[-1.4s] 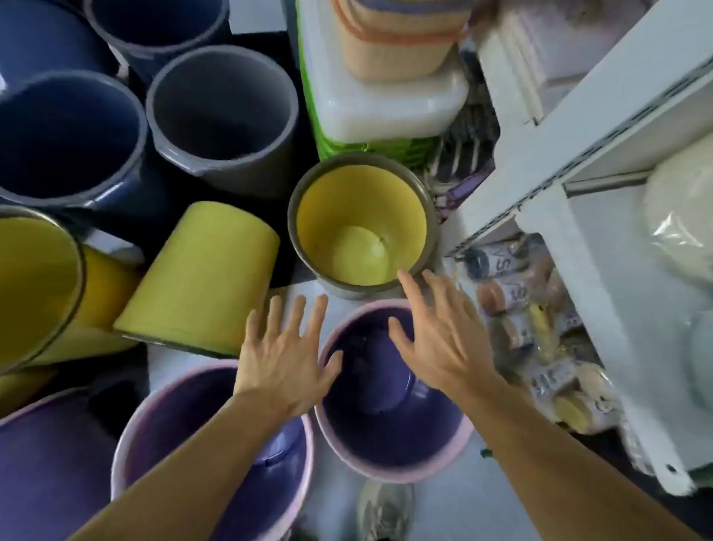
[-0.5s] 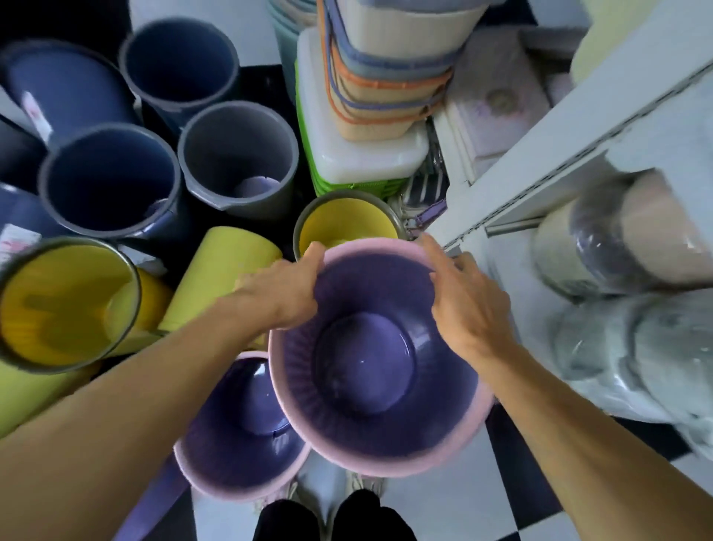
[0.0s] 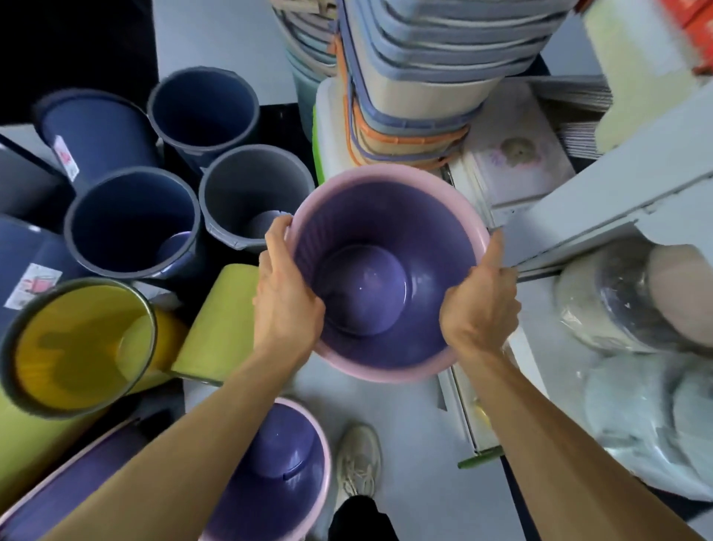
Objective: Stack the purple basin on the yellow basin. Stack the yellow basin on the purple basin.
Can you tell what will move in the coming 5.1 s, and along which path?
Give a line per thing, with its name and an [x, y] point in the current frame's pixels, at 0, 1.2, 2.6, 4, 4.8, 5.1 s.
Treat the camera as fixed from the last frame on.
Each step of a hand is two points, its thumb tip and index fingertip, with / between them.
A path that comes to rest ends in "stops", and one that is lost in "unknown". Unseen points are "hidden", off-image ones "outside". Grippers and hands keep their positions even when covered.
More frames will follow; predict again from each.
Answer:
purple basin with pink rim: [387, 273] [336, 313] stops
purple basin with pink rim: [265, 474] [265, 474] [248, 387] [360, 305] stops
yellow basin with dark rim: [223, 323] [223, 323] [223, 323] [223, 323] [226, 336] [193, 381]
left hand: [301, 294]/[290, 215] [294, 349]/[285, 299] [119, 381]/[108, 312] [234, 353]/[231, 291] [172, 375]/[191, 327] [142, 296]/[130, 293]
right hand: [470, 279]/[505, 228] [356, 350]/[372, 304] [354, 390]/[354, 309] [319, 342]/[345, 296] [247, 379]/[253, 342] [253, 329]/[235, 285]

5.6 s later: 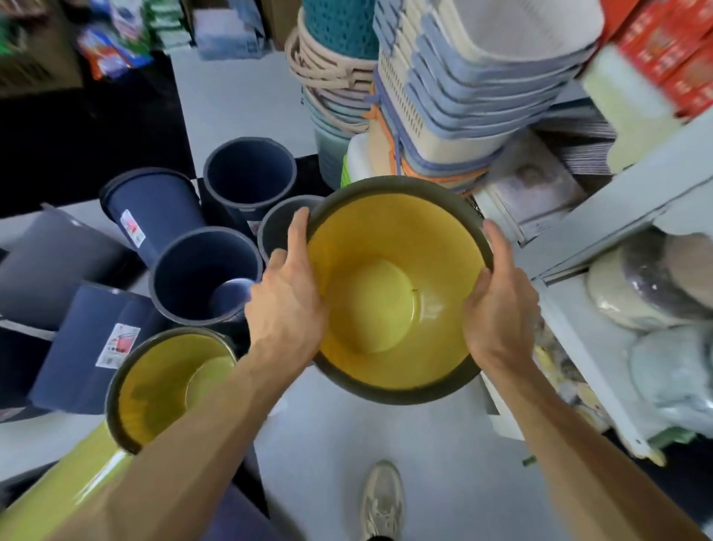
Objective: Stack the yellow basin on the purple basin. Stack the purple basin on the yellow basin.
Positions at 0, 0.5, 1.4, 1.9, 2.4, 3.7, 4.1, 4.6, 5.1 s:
yellow basin with dark rim: [396, 290] [434, 310] [399, 329] stops
purple basin with pink rim: [236, 520] [236, 520] [236, 520] [236, 520] outside [434, 317] [436, 314] [414, 328] [417, 327]
left hand: [310, 277]/[307, 203] [362, 307]/[375, 238] [330, 389]/[319, 336] outside/[151, 512] [152, 519]/[136, 516] [354, 323]/[350, 245] [378, 304]/[377, 247] [362, 329]/[360, 277] [309, 355]/[300, 313]
right hand: [481, 271]/[495, 219] [502, 301]/[516, 256] [382, 365]/[391, 327] [217, 502]/[238, 457] [191, 492]/[211, 471] [530, 359]/[569, 287] [499, 348]/[531, 290] [456, 350]/[478, 311] [376, 347]/[388, 316]

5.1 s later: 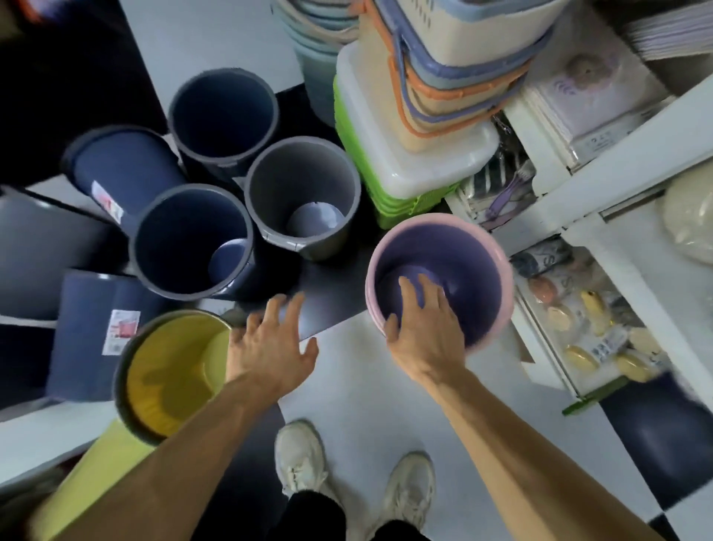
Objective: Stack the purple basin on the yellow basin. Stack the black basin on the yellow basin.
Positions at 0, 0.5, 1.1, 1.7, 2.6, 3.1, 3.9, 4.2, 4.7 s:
yellow basin with dark rim: [178, 374] [184, 378] [200, 369] [362, 276] [443, 277] stops
left hand: [315, 337]/[299, 288] [145, 398]/[110, 363] [112, 398]/[86, 354] [232, 332]/[140, 215] [380, 278]/[379, 214] [400, 325]/[386, 258] outside outside outside
right hand: [393, 320]/[405, 280] [214, 362]/[225, 323] [253, 356]/[257, 296] [502, 309]/[583, 159] [499, 306]/[537, 249] [474, 321]/[498, 270] outside/[243, 490] outside outside

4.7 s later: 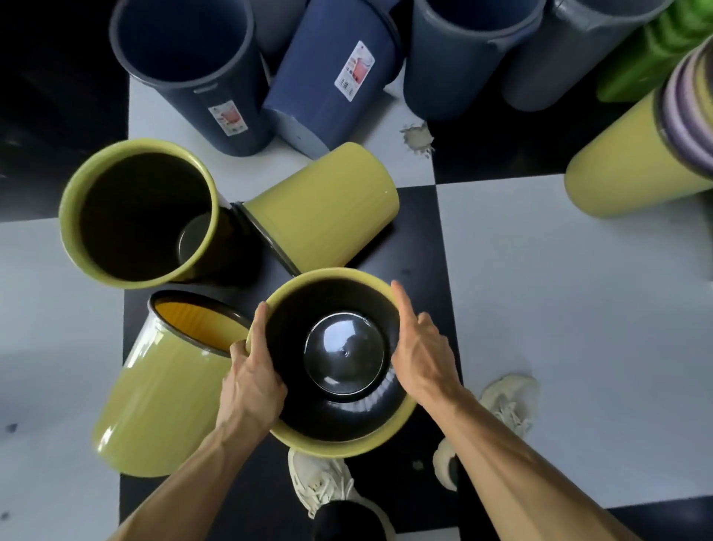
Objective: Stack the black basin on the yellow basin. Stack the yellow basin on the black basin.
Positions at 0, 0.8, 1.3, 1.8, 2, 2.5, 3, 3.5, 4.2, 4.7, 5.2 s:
black basin with yellow rim: [334, 361] outside outside outside outside outside stops
yellow basin with dark rim: [323, 210] [323, 210] [323, 210] [323, 210] [323, 210] [323, 210] [323, 210] [325, 218] [412, 173] outside outside
left hand: [279, 376]/[261, 299] outside outside outside outside outside [345, 156]/[331, 87] [253, 233]/[284, 178] outside/[411, 2] outside outside
right hand: [404, 337]/[399, 277] outside outside outside outside outside [483, 166]/[511, 134] [302, 282]/[342, 232] [556, 115]/[598, 18] outside outside

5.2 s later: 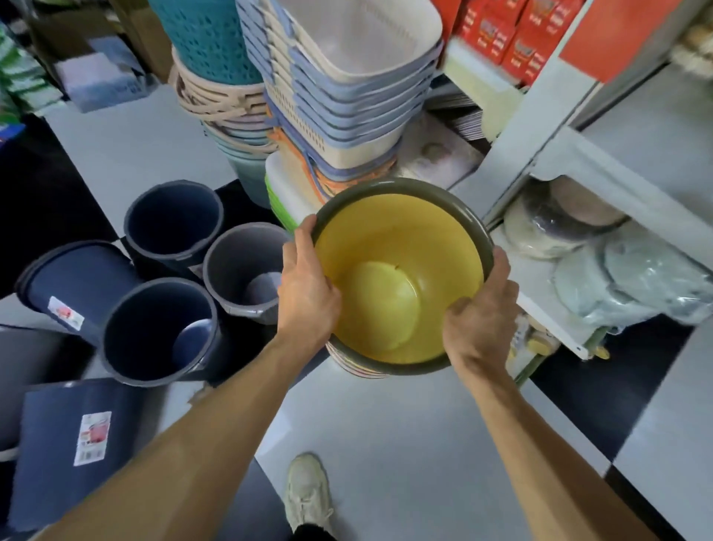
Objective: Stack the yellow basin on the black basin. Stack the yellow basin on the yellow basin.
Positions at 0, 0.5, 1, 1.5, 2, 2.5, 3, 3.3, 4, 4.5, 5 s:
yellow basin with dark rim: [399, 276] [384, 304] [382, 308] [382, 308] [382, 308] [382, 308] [382, 308] [382, 308] hidden hidden hidden
yellow basin with dark rim: outside outside outside outside outside outside outside [183, 537] [371, 273] [385, 298] [385, 328]
left hand: [317, 278]/[310, 212] [330, 307]/[326, 260] [323, 357]/[306, 315] outside outside outside outside outside [253, 320]/[207, 245] [321, 287]/[319, 230] [334, 299]/[321, 275]
right hand: [469, 300]/[503, 245] [421, 332]/[450, 283] [384, 347]/[393, 315] [278, 449]/[282, 409] outside outside outside outside/[232, 538] [470, 332]/[533, 242] [448, 304]/[478, 250] [409, 316]/[432, 280]

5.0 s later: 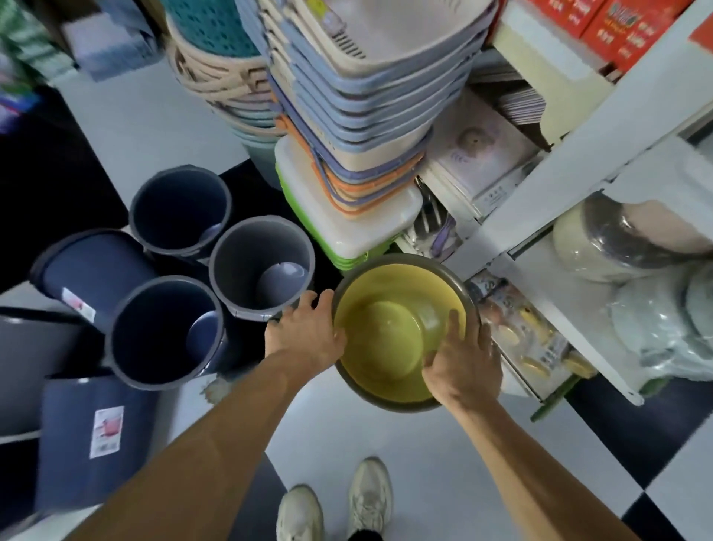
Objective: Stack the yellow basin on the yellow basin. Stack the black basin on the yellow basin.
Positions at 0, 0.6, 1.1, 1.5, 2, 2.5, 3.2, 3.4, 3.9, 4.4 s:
yellow basin with dark rim: [403, 332] [434, 289] [434, 289] [434, 289] [434, 289] [434, 289] hidden hidden hidden hidden
black basin with yellow rim: outside outside outside outside outside outside [334, 405] [393, 335] [434, 319] [401, 321]
left hand: [342, 328]/[329, 296] [152, 503]/[129, 444] outside outside outside outside [209, 396]/[147, 293] [281, 314]/[266, 209] [340, 297]/[350, 206] [348, 320]/[347, 255]
right hand: [429, 350]/[459, 308] [247, 446]/[257, 395] outside outside outside outside [505, 440]/[552, 345] [532, 369]/[591, 281] [547, 339]/[583, 258] [447, 346]/[482, 284]

